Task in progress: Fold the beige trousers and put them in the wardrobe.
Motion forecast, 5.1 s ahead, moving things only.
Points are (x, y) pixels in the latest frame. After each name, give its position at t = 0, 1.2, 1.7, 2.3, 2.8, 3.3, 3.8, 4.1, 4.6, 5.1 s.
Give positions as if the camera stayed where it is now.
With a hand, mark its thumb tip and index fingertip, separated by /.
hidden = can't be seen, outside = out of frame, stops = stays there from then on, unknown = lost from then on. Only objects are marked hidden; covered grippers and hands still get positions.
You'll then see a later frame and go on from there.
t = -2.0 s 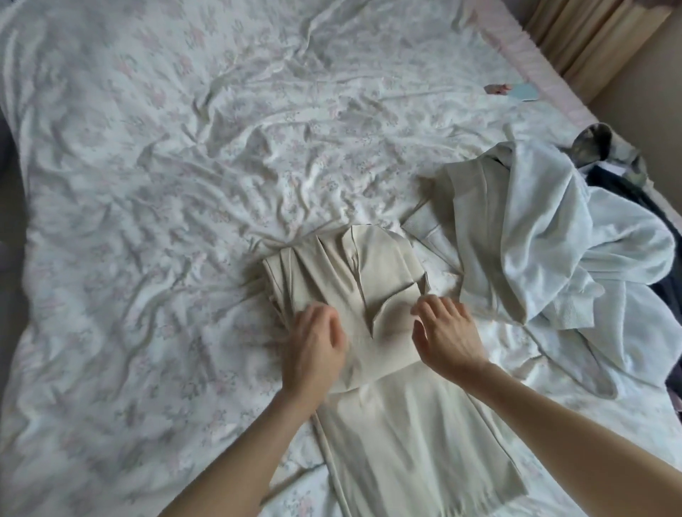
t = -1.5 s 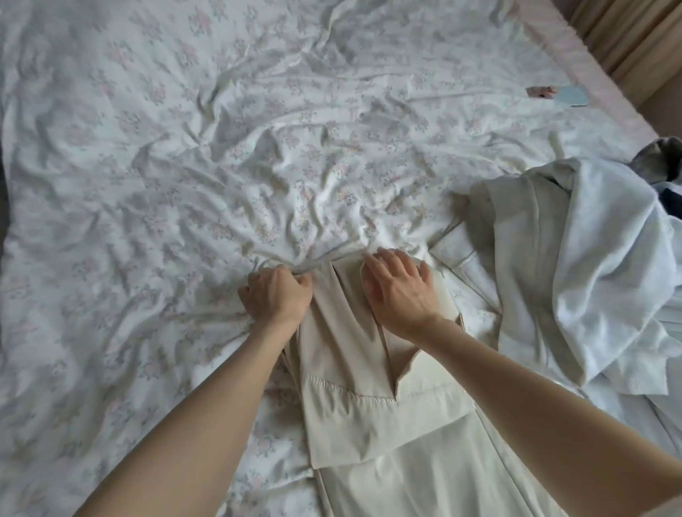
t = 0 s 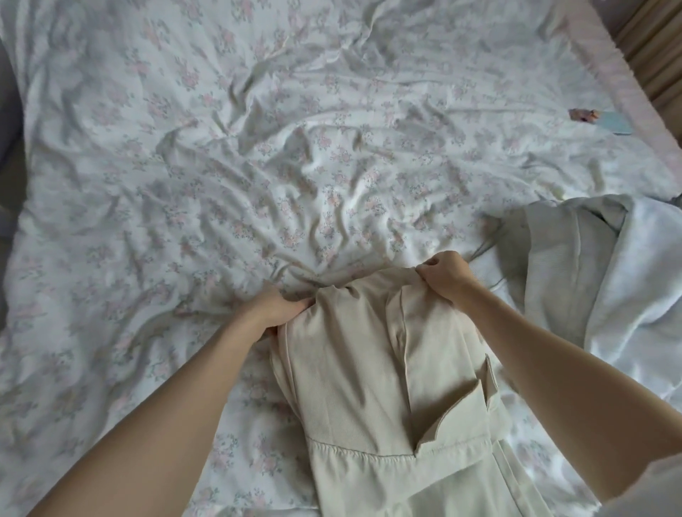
beige trousers: (394, 400) (412, 427) (407, 421) (404, 414) (418, 424) (417, 454) (417, 434) (411, 410) (397, 408) (406, 373)
left hand: (323, 293)/(291, 291) (306, 306)/(303, 333) (265, 316)/(267, 347) (289, 307)/(302, 323) (317, 311)/(311, 317) (380, 399)/(361, 354) (359, 319)/(331, 270) (360, 337)/(346, 277) (380, 348)/(377, 322) (373, 272)/(362, 243)
right hand: (420, 269)/(421, 278) (454, 273)/(456, 283) (473, 274)/(472, 280) (439, 261)/(445, 267) (467, 298)/(472, 284) (420, 394)/(412, 348) (419, 342)/(438, 303) (402, 330)/(413, 272) (417, 326)/(407, 282) (450, 250)/(443, 219)

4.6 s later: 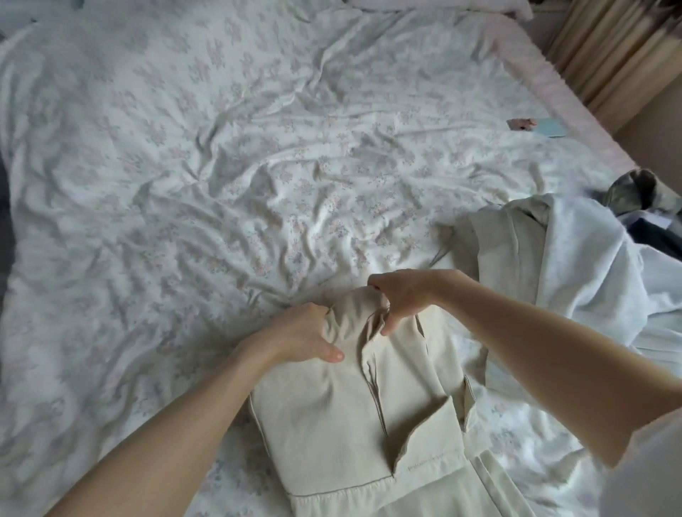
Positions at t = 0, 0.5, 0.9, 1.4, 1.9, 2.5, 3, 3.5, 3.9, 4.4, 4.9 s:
beige trousers: (368, 410) (361, 370) (387, 429) (392, 486) (392, 491) (392, 491) (390, 491) (390, 493) (393, 491) (391, 485) (389, 487)
left hand: (345, 356)/(343, 332) (325, 287)/(310, 263) (358, 504)/(368, 431) outside (319, 403)/(298, 430) (285, 401)/(288, 407) (338, 395)/(306, 418) (292, 398)/(289, 395) (319, 409)/(298, 450) (275, 449)/(281, 458) outside
right hand: (380, 332)/(369, 293) (390, 260)/(382, 233) (460, 476)/(447, 435) outside (455, 381)/(457, 389) (473, 385)/(473, 394) (453, 389)/(454, 394) (473, 397)/(472, 397) (462, 385)/(470, 393) (502, 436)/(499, 451) outside

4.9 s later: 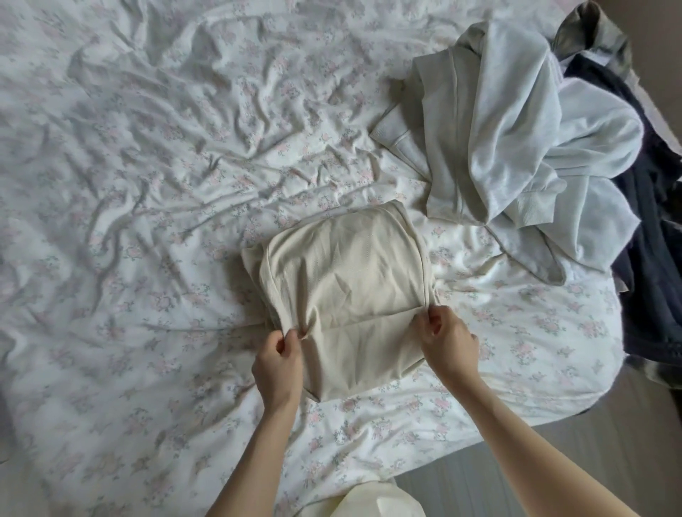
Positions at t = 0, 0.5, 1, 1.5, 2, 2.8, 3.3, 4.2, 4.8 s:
beige trousers: (350, 301) (347, 300) (346, 302) (348, 303) (333, 293) hidden hidden hidden hidden
left hand: (291, 330)/(294, 354) (282, 309)/(258, 282) (298, 246)/(277, 225) (320, 283)/(268, 265) (282, 270)/(229, 243) unknown
right hand: (424, 311)/(425, 321) (423, 297)/(426, 271) (366, 247)/(372, 217) (372, 274)/(395, 234) (384, 258)/(373, 215) unknown

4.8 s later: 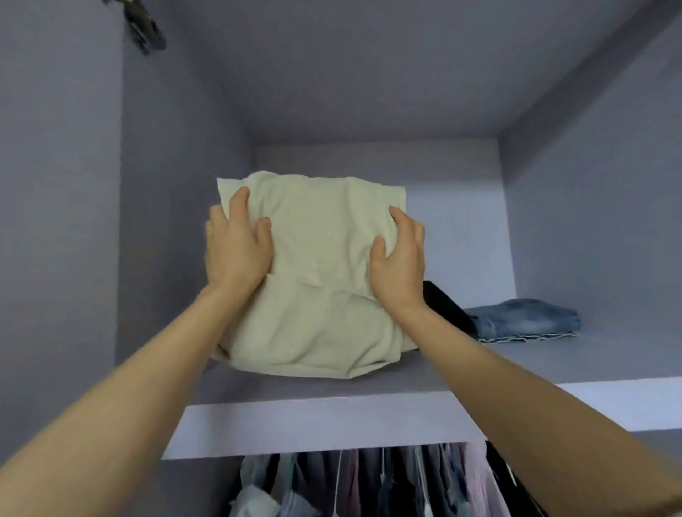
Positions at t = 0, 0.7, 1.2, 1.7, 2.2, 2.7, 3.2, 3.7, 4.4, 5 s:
beige trousers: (318, 275) (289, 326) (284, 324) (292, 326) (294, 329) (286, 323) (288, 322) (288, 322) hidden hidden
left hand: (263, 217)/(241, 186) (271, 286)/(265, 273) (287, 335)/(283, 310) (285, 321)/(285, 306) (287, 328)/(279, 319) (279, 338)/(275, 319) (254, 364)/(246, 339) unknown
right hand: (382, 236)/(392, 207) (310, 290)/(313, 294) (310, 327)/(303, 319) (321, 311)/(325, 312) (306, 327)/(326, 331) (300, 337)/(293, 322) (298, 340)/(285, 329) outside unknown

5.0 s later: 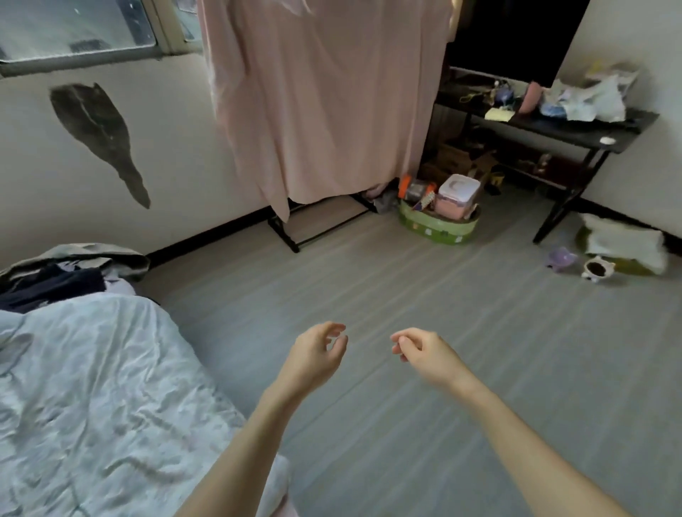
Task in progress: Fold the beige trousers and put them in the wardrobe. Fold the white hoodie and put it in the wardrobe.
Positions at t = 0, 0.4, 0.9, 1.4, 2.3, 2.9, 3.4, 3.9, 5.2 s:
white hoodie: (11, 343) (11, 343) (11, 343) (11, 343) (11, 343) outside outside outside (109, 161)
left hand: (343, 336)/(344, 327) (259, 264)/(259, 260) (157, 216)/(159, 215) (79, 193)/(81, 194) outside outside outside outside (7, 149)/(16, 162)
right hand: (400, 341)/(388, 342) (307, 256)/(300, 262) (195, 199)/(188, 208) (109, 180)/(105, 189) outside outside outside outside (8, 94)/outside

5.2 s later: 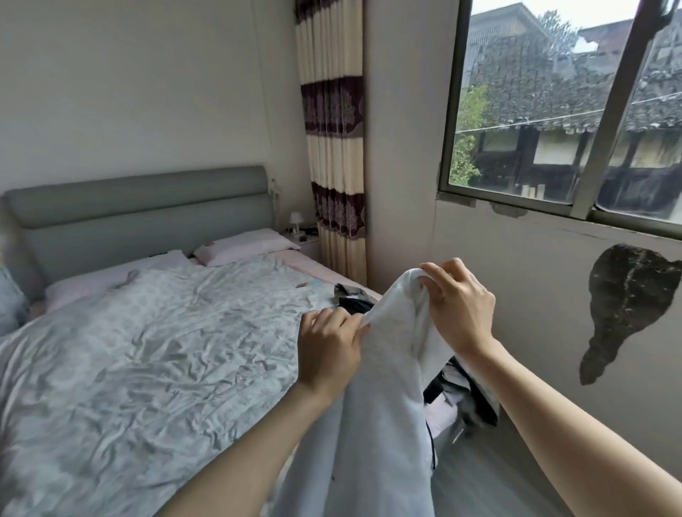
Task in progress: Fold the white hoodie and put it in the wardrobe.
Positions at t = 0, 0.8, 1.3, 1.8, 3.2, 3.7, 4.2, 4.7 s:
white hoodie: (373, 416) (262, 347) (267, 394) (257, 385) (271, 367) (265, 397) (249, 407) (227, 414)
left hand: (361, 320)/(355, 332) (193, 304)/(187, 298) (246, 403)/(245, 394) (200, 384)/(201, 382) (267, 344)/(261, 336) (226, 442)/(191, 427) (185, 451)/(182, 452) (144, 450)/(135, 450)
right hand: (430, 280)/(422, 273) (253, 281)/(247, 282) (289, 393)/(293, 385) (224, 433)/(219, 437) (308, 322)/(312, 310) (262, 439)/(268, 421) (246, 510)/(252, 457) (229, 455)/(236, 440)

